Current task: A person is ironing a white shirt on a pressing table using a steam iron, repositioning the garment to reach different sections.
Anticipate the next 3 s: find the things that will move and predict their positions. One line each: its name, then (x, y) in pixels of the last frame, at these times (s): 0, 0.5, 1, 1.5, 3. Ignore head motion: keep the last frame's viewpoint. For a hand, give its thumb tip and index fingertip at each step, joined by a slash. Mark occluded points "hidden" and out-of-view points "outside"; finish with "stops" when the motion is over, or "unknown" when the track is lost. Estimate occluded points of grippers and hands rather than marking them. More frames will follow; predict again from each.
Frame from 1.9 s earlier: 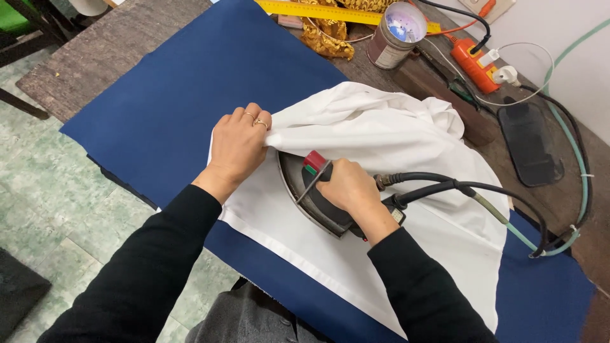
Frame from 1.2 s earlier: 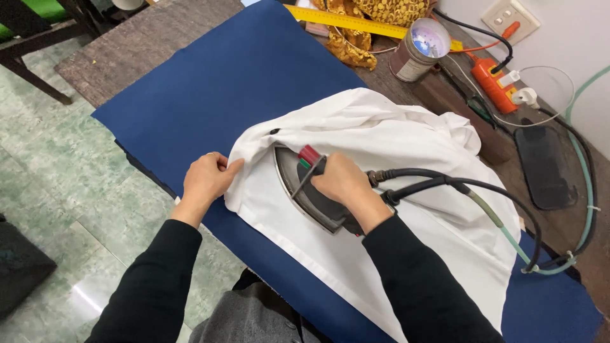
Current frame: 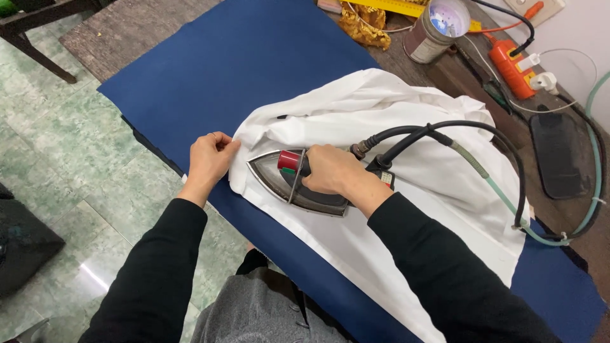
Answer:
steam iron with red knob: (313, 183) (322, 197) (359, 228) (419, 279) (469, 322)
left hand: (237, 143)/(234, 148) (242, 155)/(227, 162) (237, 166)/(216, 169) stops
right hand: (306, 174)/(318, 179) (319, 193)/(330, 194) (358, 234)/(367, 229) (424, 291)/(427, 291) (469, 330)/(473, 332)

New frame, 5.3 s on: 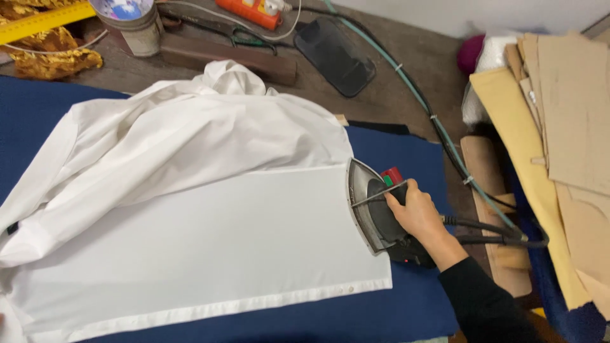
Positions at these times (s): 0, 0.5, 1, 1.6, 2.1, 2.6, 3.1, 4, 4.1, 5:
steam iron with red knob: (391, 212) (400, 142) (396, 117) stops
white shirt: hidden hidden hidden (202, 211) (187, 289) (206, 248) (209, 241) (180, 239) (174, 262) (291, 243)
right hand: (387, 197)/(407, 187) (401, 120)/(415, 122) (416, 117)/(422, 109) (376, 256)/(377, 258) (438, 339)/(438, 338) (353, 225)/(350, 232) (316, 136)/(317, 146) (376, 165)/(385, 151) (316, 188)/(317, 169) (504, 242)/(469, 170)

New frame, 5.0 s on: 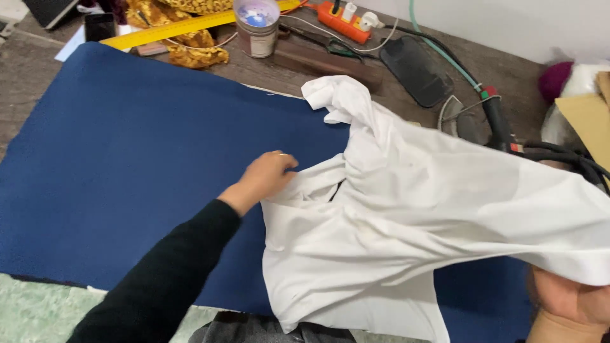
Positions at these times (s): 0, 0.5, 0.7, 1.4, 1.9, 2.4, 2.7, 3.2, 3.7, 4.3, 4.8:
white shirt: (391, 214) (384, 219) (377, 219) (347, 214) (294, 216) (292, 222) (307, 205) (307, 194) (297, 201) (295, 201) (288, 199)
left hand: (292, 172)/(294, 163) (242, 152)/(238, 144) (65, 261)/(67, 245) (301, 152)/(278, 129) (83, 149)/(87, 133) (211, 176)/(212, 158) (194, 119)/(191, 116) (218, 212)/(215, 206) (195, 218)/(174, 217) (174, 158)/(148, 141) (163, 151)/(151, 148)
right hand: outside/(589, 160) (607, 168)/(553, 142) (561, 116)/(506, 102) (349, 51)/(318, 72) (424, 135)/(418, 136) (388, 172)/(394, 161) (432, 124)/(433, 122) (443, 188)/(449, 187) (418, 253)/(437, 271) (441, 227)/(447, 232) (396, 129)/(398, 121)

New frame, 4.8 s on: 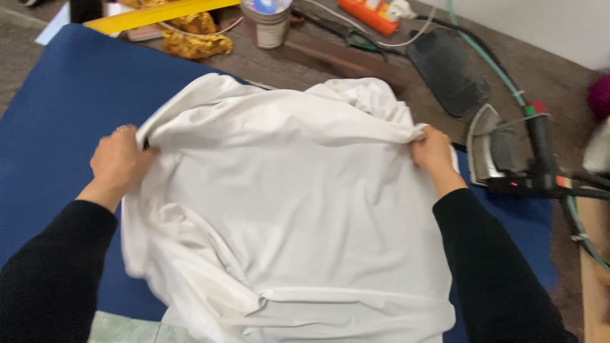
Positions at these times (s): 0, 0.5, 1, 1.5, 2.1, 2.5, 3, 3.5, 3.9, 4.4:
white shirt: (291, 210) (304, 207) (302, 214) (302, 217) (300, 218) (298, 221) (291, 218) (283, 206) (286, 212) (288, 211)
left hand: (154, 155)/(142, 150) (158, 203)/(138, 175) (162, 253)/(165, 246) (206, 273)/(181, 261) (199, 283)/(151, 277) (164, 167)/(126, 143) (155, 148)/(134, 148) (203, 170)/(198, 147) (254, 322)/(251, 299) (230, 337)/(234, 328)
right hand: (417, 141)/(420, 131) (425, 209)/(426, 206) (444, 275)/(454, 275) (437, 279)/(441, 287) (442, 282)/(450, 286) (233, 276)/(234, 251) (169, 305)/(175, 271) (421, 193)/(430, 179) (450, 297)/(451, 305) (434, 342)/outside

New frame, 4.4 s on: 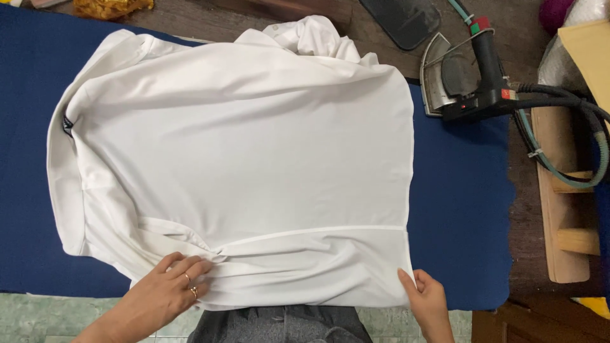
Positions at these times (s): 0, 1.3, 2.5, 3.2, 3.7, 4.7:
steam iron with red knob: (463, 76) (463, 76) (389, 206) (338, 204) (243, 213) (186, 210)
white shirt: (238, 167) (243, 181) stops
left hand: (200, 297)/(203, 289) (182, 235)/(175, 223) (201, 234)/(199, 210) (166, 239)/(162, 191) (138, 217)/(118, 181) (52, 192)/(49, 197)
right hand: (401, 270)/(413, 290) (485, 66)/(516, 46) (378, 218)/(399, 208) (322, 218)/(350, 205) (202, 232)/(248, 211) (133, 225)/(188, 207)

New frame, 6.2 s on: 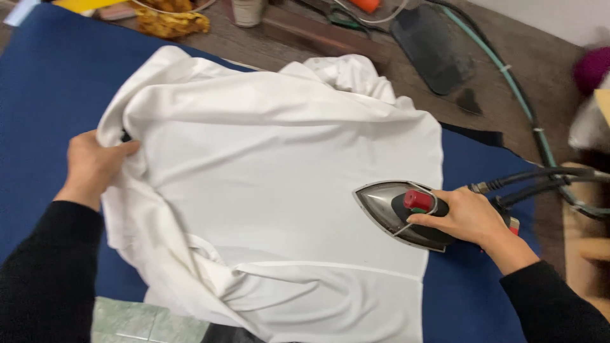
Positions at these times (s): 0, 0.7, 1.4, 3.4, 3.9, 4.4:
steam iron with red knob: (419, 214) (295, 192) (191, 158) (417, 200) (478, 193) (498, 163)
white shirt: (276, 195) (275, 187) (261, 177) hidden hidden (252, 185)
left hand: (137, 147)/(125, 146) (132, 141)/(116, 139) (103, 140)/(101, 127) unknown
right hand: (411, 221)/(430, 201) (266, 205)/(306, 192) (146, 154)/(194, 155) (398, 180)/(424, 194) (473, 167)/(490, 186) (520, 123)/(538, 136)

